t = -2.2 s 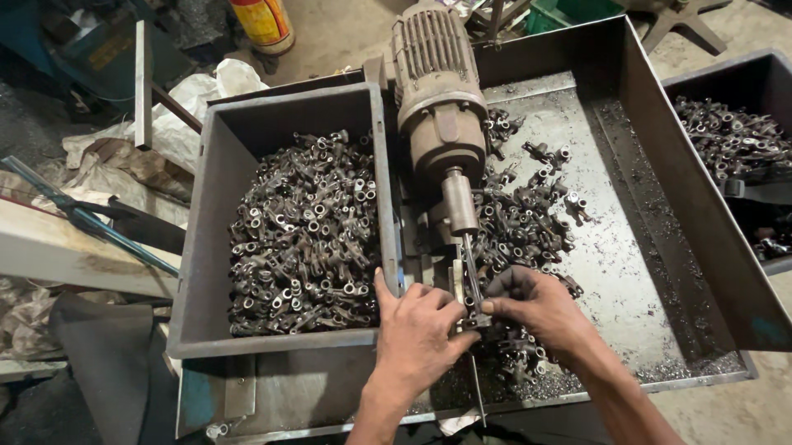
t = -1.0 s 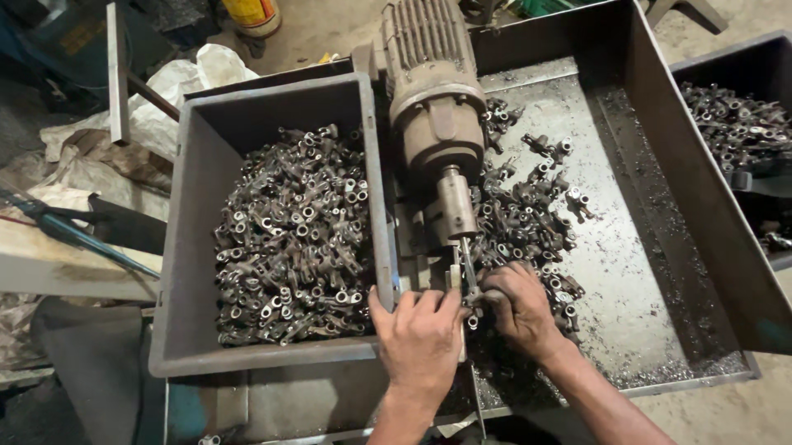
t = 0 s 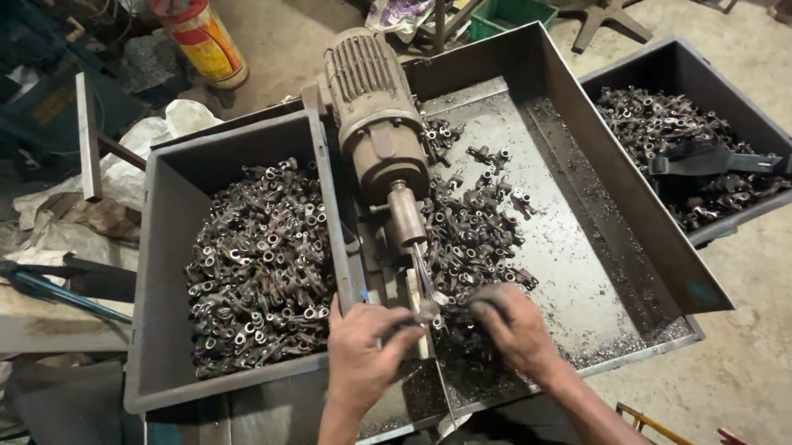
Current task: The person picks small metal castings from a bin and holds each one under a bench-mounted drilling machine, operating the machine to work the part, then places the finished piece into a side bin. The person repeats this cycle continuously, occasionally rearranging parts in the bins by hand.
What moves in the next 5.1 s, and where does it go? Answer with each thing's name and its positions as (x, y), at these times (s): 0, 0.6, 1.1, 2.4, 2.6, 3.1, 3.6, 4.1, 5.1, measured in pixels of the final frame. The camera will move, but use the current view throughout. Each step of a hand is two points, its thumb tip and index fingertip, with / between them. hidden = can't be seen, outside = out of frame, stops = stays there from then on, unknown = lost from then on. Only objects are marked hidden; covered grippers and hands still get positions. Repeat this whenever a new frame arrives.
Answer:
small dark metal casting: hidden (492, 235) (445, 319) (433, 302) (434, 301) (301, 275) hidden hidden hidden
small dark metal casting: hidden hidden hidden hidden hidden hidden (449, 321) (436, 307) (435, 302)
left hand: (411, 328)/(407, 316) (398, 306)/(387, 291) (433, 330)/(423, 314) (421, 311)/(416, 289) (426, 309)/(417, 294) (329, 295)/(331, 284) (440, 335)/(425, 308) (425, 313)/(418, 304) (421, 313)/(414, 290)
right hand: (476, 305)/(473, 299) (478, 233)/(499, 239) (467, 317)/(456, 299) (445, 287)/(442, 275) (450, 291)/(444, 279) (495, 328)/(492, 300) (473, 324)/(467, 312) (455, 299)/(449, 285) (441, 289)/(442, 279)

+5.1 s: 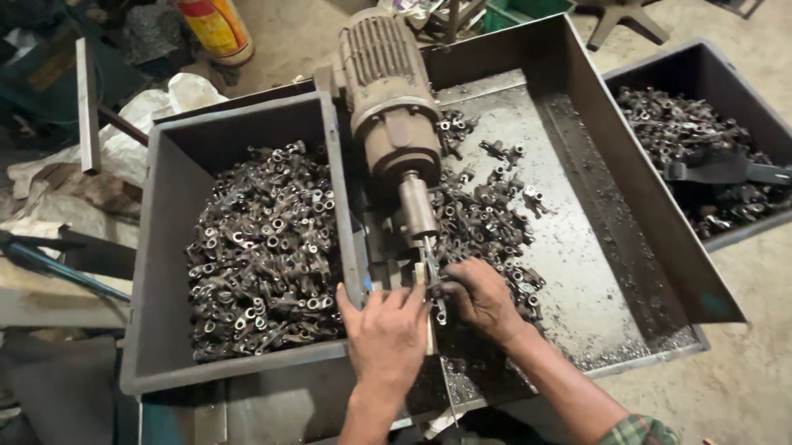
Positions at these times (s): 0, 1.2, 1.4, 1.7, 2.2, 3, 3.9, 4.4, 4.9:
small dark metal casting: hidden hidden (533, 290) (455, 315) (452, 315) (448, 315) (448, 310) (445, 312) (444, 303)
left hand: (425, 307)/(420, 283) (387, 296)/(376, 272) (445, 325)/(417, 283) (451, 342)/(423, 287) (444, 336)/(425, 295) (440, 331)/(428, 296) (436, 319)/(424, 297) (432, 319)/(420, 296) (432, 311)/(428, 292)
right hand: (446, 284)/(448, 274) (516, 289)/(532, 292) (528, 293)/(530, 295) (482, 309)/(475, 300) (475, 310)/(469, 298) (467, 314)/(462, 301) (464, 300)/(462, 293) (463, 303)/(462, 296) (460, 289)/(458, 282)

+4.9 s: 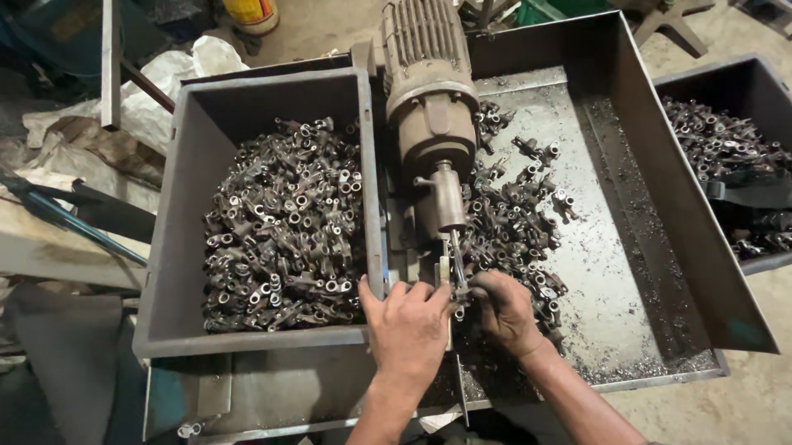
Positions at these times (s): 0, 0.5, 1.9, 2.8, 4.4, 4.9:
small dark metal casting: hidden hidden (526, 326) (463, 308) hidden (458, 293)
left hand: (449, 308)/(447, 288) (445, 303)/(442, 282) (459, 320)/(439, 287) (455, 324)/(447, 309) (431, 289)/(436, 255) (438, 299)/(441, 270)
right hand: (477, 288)/(476, 281) (471, 283)/(468, 272) (526, 338)/(535, 324) (478, 329)/(472, 312) (457, 303)/(431, 281) (470, 302)/(463, 284)

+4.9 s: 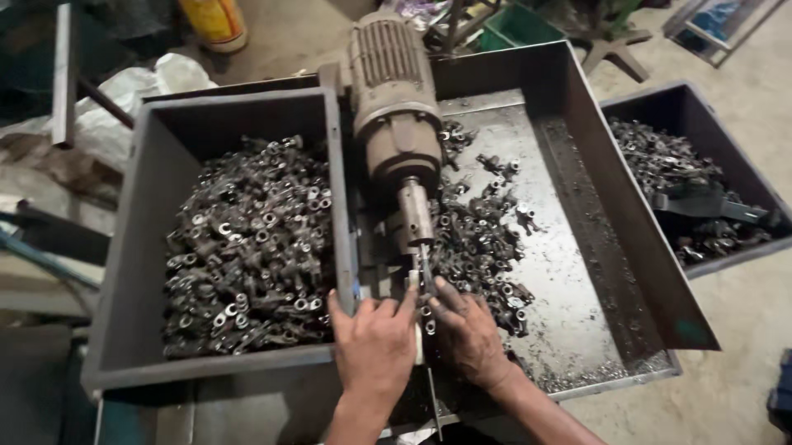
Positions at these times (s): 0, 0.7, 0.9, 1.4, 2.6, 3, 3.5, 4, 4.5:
small dark metal casting: (428, 310) (427, 310) (429, 313) (335, 288) hidden hidden hidden hidden hidden
small dark metal casting: hidden hidden hidden hidden (434, 323) (436, 314) (432, 313) (430, 308) (428, 305)
left hand: (409, 317)/(411, 287) (416, 317)/(413, 289) (421, 315)/(413, 299) (340, 298)/(347, 287) (427, 340)/(417, 325) (425, 329)/(413, 317) (422, 318)/(409, 304) (419, 316)/(415, 297) (420, 317)/(414, 291)
right hand: (441, 319)/(432, 300) (441, 321)/(435, 297) (439, 331)/(437, 303) (514, 324)/(532, 308) (447, 338)/(443, 315) (453, 325)/(448, 300) (444, 289)/(433, 310) (443, 277)/(426, 307) (445, 274)/(425, 299)

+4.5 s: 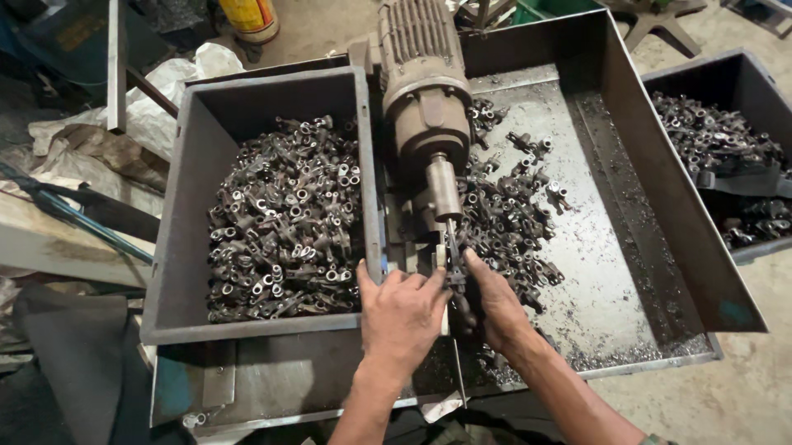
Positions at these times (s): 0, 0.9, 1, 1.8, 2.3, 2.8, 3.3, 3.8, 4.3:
small dark metal casting: (455, 283) (367, 275) (313, 248) hidden hidden hidden hidden hidden hidden
small dark metal casting: hidden hidden hidden (469, 316) (454, 294) (451, 287) (451, 279) (451, 277) (449, 286)
left hand: (447, 294)/(441, 269) (363, 286)/(365, 275) (313, 275)/(327, 259) (457, 326)/(442, 296) (442, 301)/(438, 292) (443, 294)/(438, 286) (442, 294)/(438, 277) (441, 293)/(439, 274) (442, 295)/(435, 286)
right hand: (473, 253)/(453, 278) (526, 323)/(523, 332) (538, 346)/(550, 345) (498, 323)/(495, 303) (471, 290)/(478, 288) (458, 261)/(465, 304) (459, 254)/(439, 284) (459, 248)/(435, 276) (462, 256)/(440, 290)

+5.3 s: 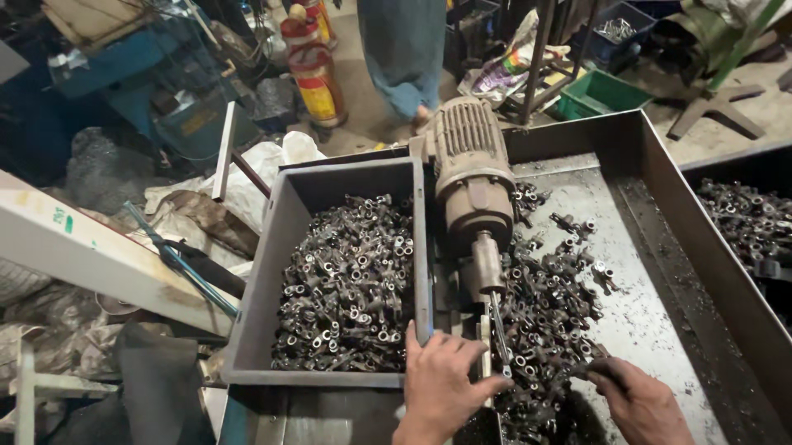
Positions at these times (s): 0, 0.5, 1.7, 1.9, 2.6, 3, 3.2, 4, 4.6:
small dark metal casting: (582, 370) (500, 361) (503, 363) (504, 361) (504, 360) (505, 360) (508, 363) (501, 364) (430, 357)
left hand: (510, 384)/(482, 350) (501, 385)/(484, 357) (487, 353)/(485, 341) (491, 350)/(487, 336) (496, 334)/(490, 330) (488, 357)/(486, 348) (491, 370)/(489, 349) (489, 374)/(485, 349) (432, 361)/(432, 351)
right hand: (588, 375)/(591, 366) (515, 358)/(510, 349) (484, 359)/(480, 352) (485, 359)/(481, 348) (505, 328)/(503, 316) (518, 339)/(515, 326) (519, 349)/(516, 343) (510, 354)/(510, 347) (595, 380)/(607, 365)

